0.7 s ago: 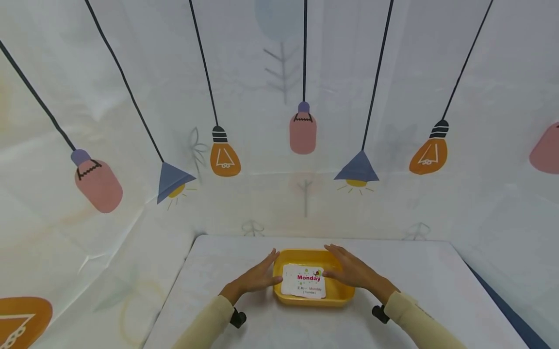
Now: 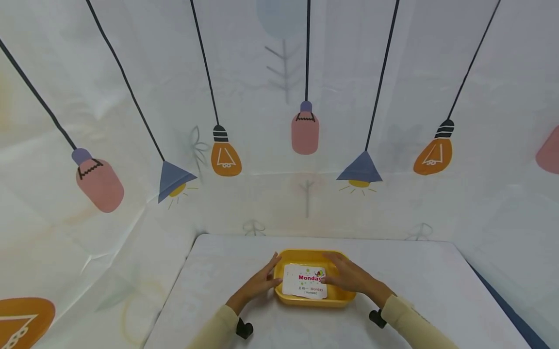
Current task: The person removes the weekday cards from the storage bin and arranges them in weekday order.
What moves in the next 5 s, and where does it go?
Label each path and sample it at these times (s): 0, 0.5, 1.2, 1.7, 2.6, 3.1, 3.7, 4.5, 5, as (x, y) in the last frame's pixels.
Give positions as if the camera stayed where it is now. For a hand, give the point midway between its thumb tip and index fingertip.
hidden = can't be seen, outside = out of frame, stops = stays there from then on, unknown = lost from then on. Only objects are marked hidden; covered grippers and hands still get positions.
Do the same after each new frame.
right hand: (325, 271) (324, 273) (322, 269) (319, 270) (312, 275) (315, 283) (315, 284) (314, 281) (312, 277)

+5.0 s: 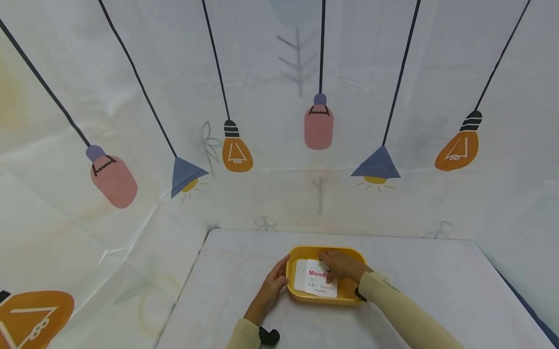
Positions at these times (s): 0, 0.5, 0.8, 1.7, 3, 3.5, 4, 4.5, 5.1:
white Monday card: (321, 278) (321, 278) (323, 277) (337, 269) (392, 256) (380, 253) (376, 250) stops
right hand: (325, 276) (324, 270) (327, 269) (342, 258) (400, 245) (389, 245) (387, 245) (385, 247) (382, 250)

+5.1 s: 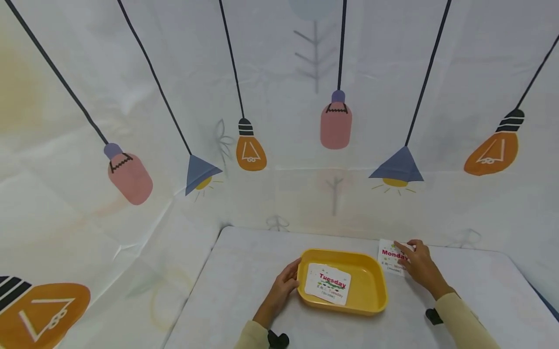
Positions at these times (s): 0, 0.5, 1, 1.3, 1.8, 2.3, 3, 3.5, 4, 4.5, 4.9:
right hand: (401, 257) (402, 260) (401, 266) (397, 268) (396, 266) (406, 260) (380, 252) (361, 250) (345, 255) (340, 262) (336, 267)

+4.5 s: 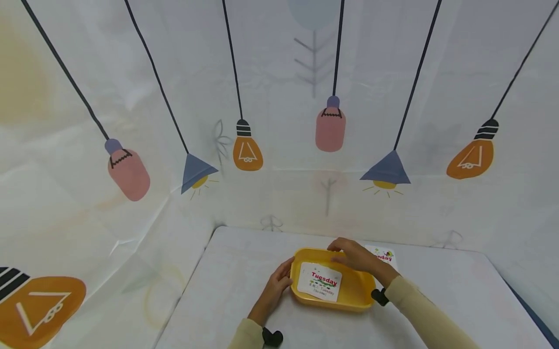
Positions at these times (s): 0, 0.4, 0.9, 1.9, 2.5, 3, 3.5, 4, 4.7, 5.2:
white Tuesday card: (321, 282) (321, 282) (321, 282) (321, 282) (321, 283) (320, 282) (320, 282) (321, 281) (320, 278) (333, 270)
right hand: (332, 260) (328, 264) (325, 270) (326, 277) (328, 285) (325, 284) (325, 283) (325, 274) (326, 269) (342, 258)

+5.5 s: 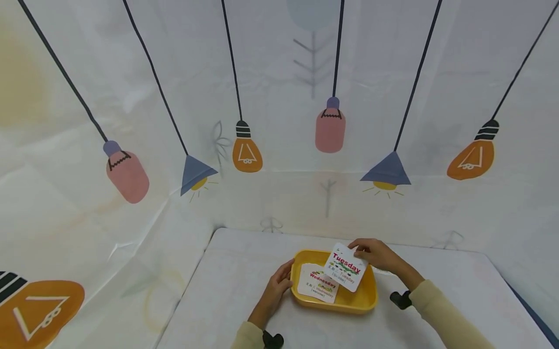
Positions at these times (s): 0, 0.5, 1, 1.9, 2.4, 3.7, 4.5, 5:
white Tuesday card: (345, 267) (367, 263) (377, 262) (402, 253) (413, 253) (414, 261) (414, 262) (410, 263)
right hand: (354, 255) (373, 250) (388, 253) (418, 252) (431, 252) (423, 261) (423, 261) (420, 265)

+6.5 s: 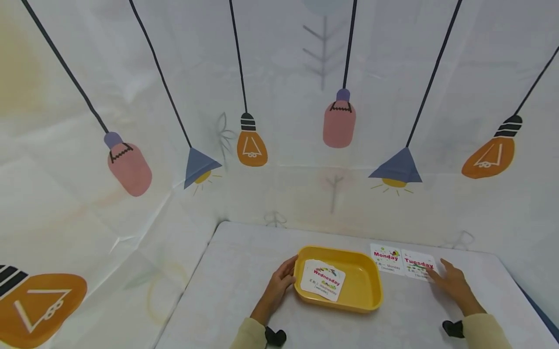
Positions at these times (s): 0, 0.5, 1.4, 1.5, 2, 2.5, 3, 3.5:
right hand: (443, 267) (442, 267) (379, 251) (364, 251) (339, 261) (332, 267) (333, 278) (332, 281)

